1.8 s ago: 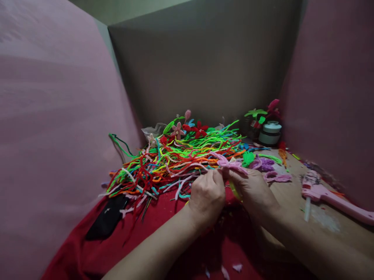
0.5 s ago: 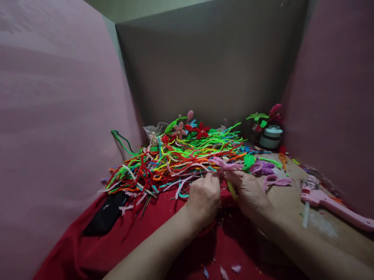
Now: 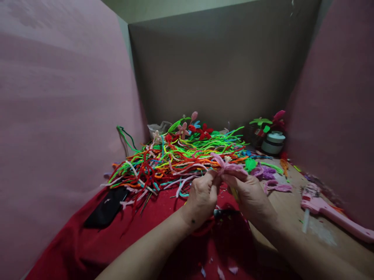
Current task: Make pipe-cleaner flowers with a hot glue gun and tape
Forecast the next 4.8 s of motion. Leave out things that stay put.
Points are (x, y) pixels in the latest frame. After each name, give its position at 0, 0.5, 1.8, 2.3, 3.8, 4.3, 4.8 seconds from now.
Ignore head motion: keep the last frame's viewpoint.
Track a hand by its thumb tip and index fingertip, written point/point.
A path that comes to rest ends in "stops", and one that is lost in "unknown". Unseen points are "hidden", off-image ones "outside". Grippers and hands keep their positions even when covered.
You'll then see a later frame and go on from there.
pink pipe-cleaner flower: (226, 168) (233, 170) (229, 171) (227, 171) (232, 167) stops
left hand: (218, 179)/(220, 186) (228, 184)/(230, 194) (209, 175)/(219, 190) (234, 189)/(231, 195) (231, 188)/(227, 176) (220, 184)/(224, 186) (227, 178)/(224, 191)
right hand: (224, 176)/(224, 171) (228, 182)/(223, 182) (231, 180)/(226, 183) (230, 179)/(232, 191) (231, 174)/(231, 169) (227, 176)/(225, 170) (229, 174)/(228, 176)

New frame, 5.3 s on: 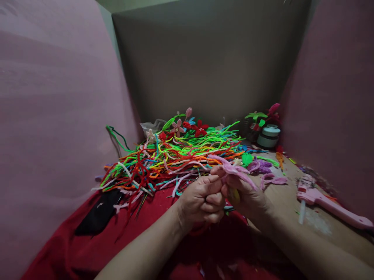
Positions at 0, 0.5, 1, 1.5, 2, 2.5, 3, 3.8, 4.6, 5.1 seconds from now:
pink pipe-cleaner flower: (230, 168) (226, 166) (224, 164) (225, 165) (223, 161) (223, 167) (223, 167) (231, 159) stops
small yellowish tape roll: (233, 195) (230, 190) (231, 187) (230, 188) hidden hidden hidden (236, 180) (235, 179) (233, 178)
left hand: (221, 179)/(224, 191) (218, 182)/(220, 189) (220, 174)/(217, 182) (218, 177)/(222, 188) (213, 173)/(214, 170) (219, 174)/(220, 186) (223, 177)/(224, 187) (229, 182)/(222, 171) (228, 189)/(226, 188) (227, 181)/(229, 187)
right hand: (224, 176)/(224, 179) (221, 172)/(219, 170) (222, 173)/(221, 172) (222, 176)/(221, 177) (221, 171)/(219, 168) (224, 176)/(221, 168) (223, 178)/(220, 168) (230, 166)/(230, 164) stops

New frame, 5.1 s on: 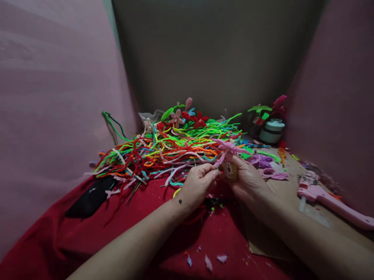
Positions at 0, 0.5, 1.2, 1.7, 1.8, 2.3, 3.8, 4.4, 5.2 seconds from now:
pink pipe-cleaner flower: (228, 150) (227, 149) (229, 149) (222, 156) (222, 156) (223, 155) (221, 154) stops
small yellowish tape roll: (230, 170) (228, 173) (228, 171) (224, 176) (224, 176) (225, 179) (223, 179) (226, 180) hidden
left hand: (222, 172)/(224, 178) (217, 176)/(221, 182) (216, 173)/(219, 179) (217, 166)/(220, 173) (216, 166)/(220, 174) (215, 171)/(218, 177) (215, 165)/(213, 175) (211, 169)/(213, 175) (212, 165)/(211, 173)
right hand: (225, 154)/(226, 154) (224, 155)/(227, 156) (226, 154)/(228, 155) (217, 162)/(218, 157) (217, 162)/(218, 158) (219, 161)/(220, 162) (218, 165)/(216, 165) (216, 164)/(217, 163) (216, 162)/(212, 161)

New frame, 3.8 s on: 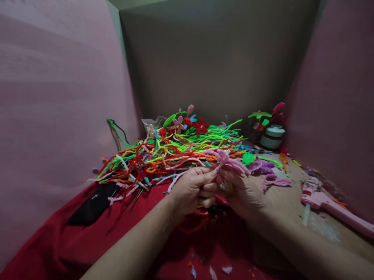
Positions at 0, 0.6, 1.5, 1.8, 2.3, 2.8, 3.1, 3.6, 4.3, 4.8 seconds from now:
pink pipe-cleaner flower: (224, 160) (225, 162) (223, 162) (223, 164) (222, 162) (217, 154) (211, 165) (215, 166) (213, 157) (212, 161)
left hand: (218, 172)/(217, 181) (214, 176)/(216, 182) (215, 171)/(214, 180) (217, 175)/(217, 180) (219, 175)/(218, 186) (213, 168)/(211, 181) (209, 178)/(204, 188) (206, 181)/(206, 193) (209, 169)/(199, 182) (205, 178)/(206, 183)
right hand: (221, 171)/(219, 172) (220, 170)/(221, 169) (219, 169)/(215, 168) (220, 173)/(215, 170) (224, 168)/(223, 185) (215, 163)/(209, 159) (210, 172)/(206, 179) (210, 174)/(210, 187) (210, 168)/(207, 169) (212, 172)/(209, 179)

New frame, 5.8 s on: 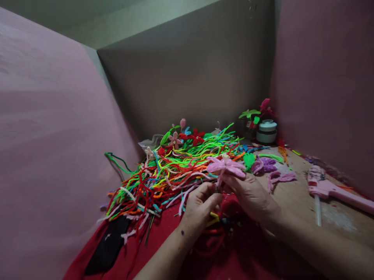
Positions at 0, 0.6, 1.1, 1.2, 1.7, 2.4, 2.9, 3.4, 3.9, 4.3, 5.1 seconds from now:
pink pipe-cleaner flower: (224, 167) (220, 171) (220, 173) (220, 174) (219, 173) (223, 175) (222, 177) (219, 174) (220, 177) stops
left hand: (222, 196)/(223, 194) (223, 189)/(223, 189) (219, 190)/(221, 190) (218, 193)/(222, 190) (215, 190)/(216, 200) (217, 189)/(219, 195) (218, 191)/(219, 199) (217, 189)/(216, 196) (214, 192)/(216, 203) (219, 193)/(218, 197) (220, 195)/(215, 205)
right hand: (223, 177)/(221, 177) (219, 181)/(216, 181) (219, 184)/(216, 181) (219, 184)/(217, 180) (217, 186)/(212, 178) (218, 187)/(217, 188) (217, 187)/(211, 180) (218, 185)/(208, 179) (217, 189)/(212, 189) (219, 189)/(212, 185) (220, 189)/(211, 191)

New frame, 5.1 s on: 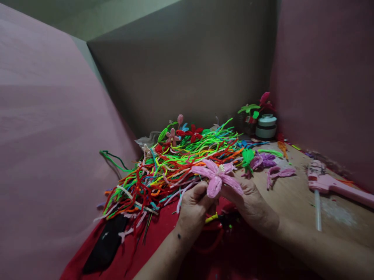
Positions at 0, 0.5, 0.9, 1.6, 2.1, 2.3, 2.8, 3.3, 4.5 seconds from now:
pink pipe-cleaner flower: (217, 176) (219, 177) (220, 179) (220, 175) (221, 180) (222, 179) (223, 178) (219, 177) (225, 172)
left hand: (218, 192)/(213, 202) (216, 189)/(212, 203) (214, 194)/(217, 204) (216, 189)/(213, 204) (214, 199)/(218, 207) (215, 195)/(217, 206) (199, 180)/(207, 180) (223, 206)/(224, 201) (212, 191)/(217, 196)

